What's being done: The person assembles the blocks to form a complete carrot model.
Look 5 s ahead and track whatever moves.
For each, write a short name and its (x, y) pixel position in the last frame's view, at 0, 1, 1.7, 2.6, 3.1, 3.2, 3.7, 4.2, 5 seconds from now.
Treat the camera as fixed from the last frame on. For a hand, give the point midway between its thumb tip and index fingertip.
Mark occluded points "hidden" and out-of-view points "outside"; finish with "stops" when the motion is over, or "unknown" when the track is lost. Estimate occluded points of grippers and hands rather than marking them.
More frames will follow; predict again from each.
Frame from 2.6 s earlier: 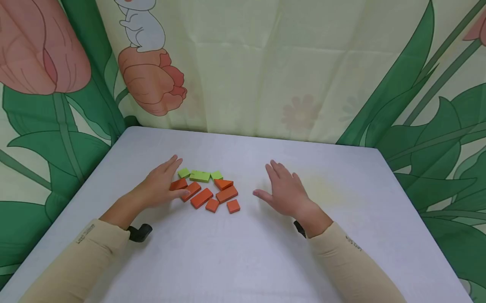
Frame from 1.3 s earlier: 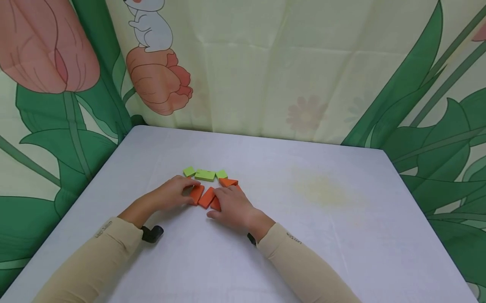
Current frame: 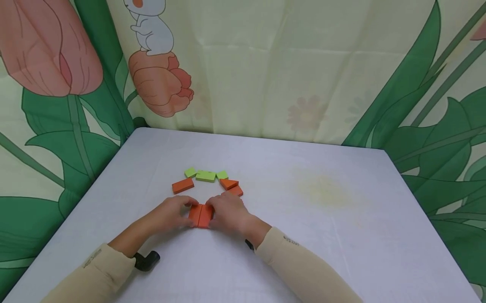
orange rectangular block: (195, 215) (224, 228) (216, 219) stops
orange rectangular block: (206, 216) (236, 228) (227, 220) stops
orange rectangular block: (183, 186) (183, 186) (183, 186) (183, 186) (183, 186) (183, 186) (183, 185) (186, 190) (193, 207)
left hand: (199, 216) (228, 230) (219, 220) (220, 217) (219, 214) (213, 207) (182, 186) (184, 190) (195, 208)
right hand: (210, 216) (239, 229) (229, 218) stops

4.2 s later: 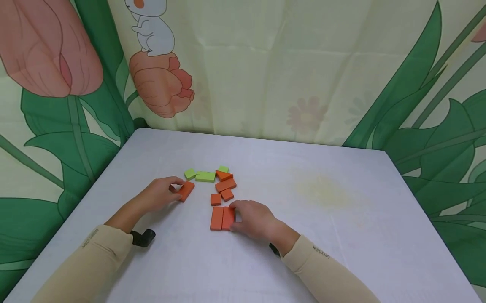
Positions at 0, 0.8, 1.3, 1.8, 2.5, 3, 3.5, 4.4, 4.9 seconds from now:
orange rectangular block: (217, 218) (217, 218) (217, 218) (217, 218) (217, 217) (210, 222) stops
orange rectangular block: (229, 219) (229, 219) (229, 219) (228, 218) (228, 217) (221, 223) stops
orange rectangular block: (186, 191) (193, 208) (204, 217) (206, 217) (206, 216) (198, 222) stops
left hand: (185, 192) (195, 209) (206, 219) (208, 219) (208, 219) (201, 224) (199, 226) (201, 177) (203, 178)
right hand: (231, 218) (232, 218) (232, 218) (232, 219) (231, 219) (224, 226) stops

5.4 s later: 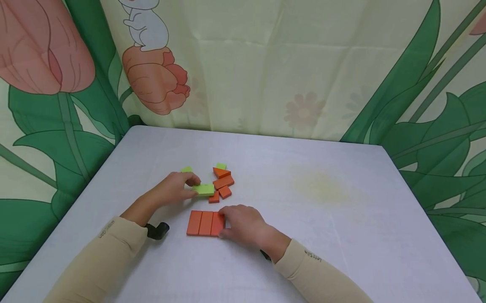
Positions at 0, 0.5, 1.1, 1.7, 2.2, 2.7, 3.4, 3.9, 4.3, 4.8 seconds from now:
green rectangular block: (204, 190) (211, 203) (208, 204) (203, 200) (208, 204) stops
left hand: (200, 190) (207, 203) (205, 204) (201, 202) (205, 204) (206, 205) (205, 201) (188, 175) (187, 171) (188, 175)

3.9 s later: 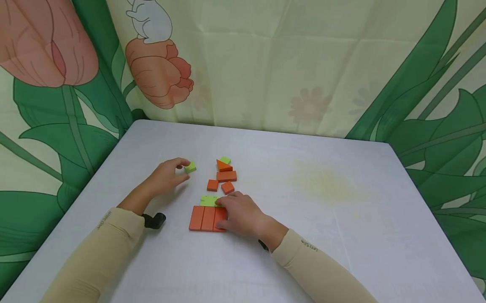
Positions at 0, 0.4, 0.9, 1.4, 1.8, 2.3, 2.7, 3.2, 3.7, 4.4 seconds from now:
small green square block: (190, 167) (190, 167) (192, 171) (193, 177) (197, 184) (200, 190) stops
left hand: (191, 171) (190, 166) (191, 171) (193, 177) (197, 185) (199, 191) (200, 193) (202, 197) (203, 207) (203, 206)

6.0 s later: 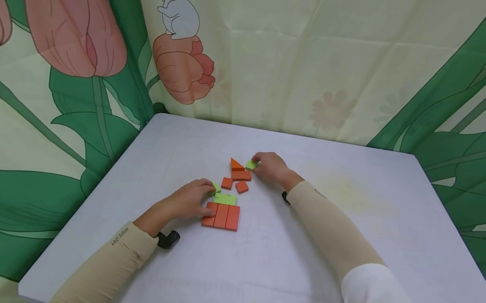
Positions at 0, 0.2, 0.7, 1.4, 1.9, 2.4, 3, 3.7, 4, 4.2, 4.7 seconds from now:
orange rectangular block: (241, 175) (241, 175) (241, 175) (233, 175) (226, 171) stops
small orange square block: (226, 183) (226, 183) (226, 183) (225, 182) (217, 178) stops
small orange square block: (241, 187) (241, 187) (241, 187) (235, 186) (225, 182) stops
small green square block: (251, 165) (256, 170) (260, 182) (245, 184) (238, 181) (240, 187) (240, 192) stops
right hand: (256, 165) (263, 169) (266, 183) (250, 185) (242, 183) (244, 188) (245, 194) stops

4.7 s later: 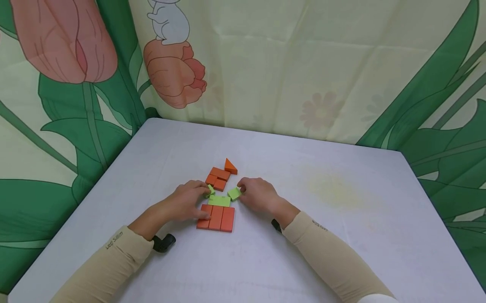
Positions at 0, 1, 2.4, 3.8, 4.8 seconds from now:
orange rectangular block: (220, 173) (220, 173) (220, 173) (222, 174) (207, 171)
small orange square block: (219, 184) (219, 184) (219, 184) (221, 184) (209, 179)
right hand: (241, 192) (231, 205) (230, 208) stops

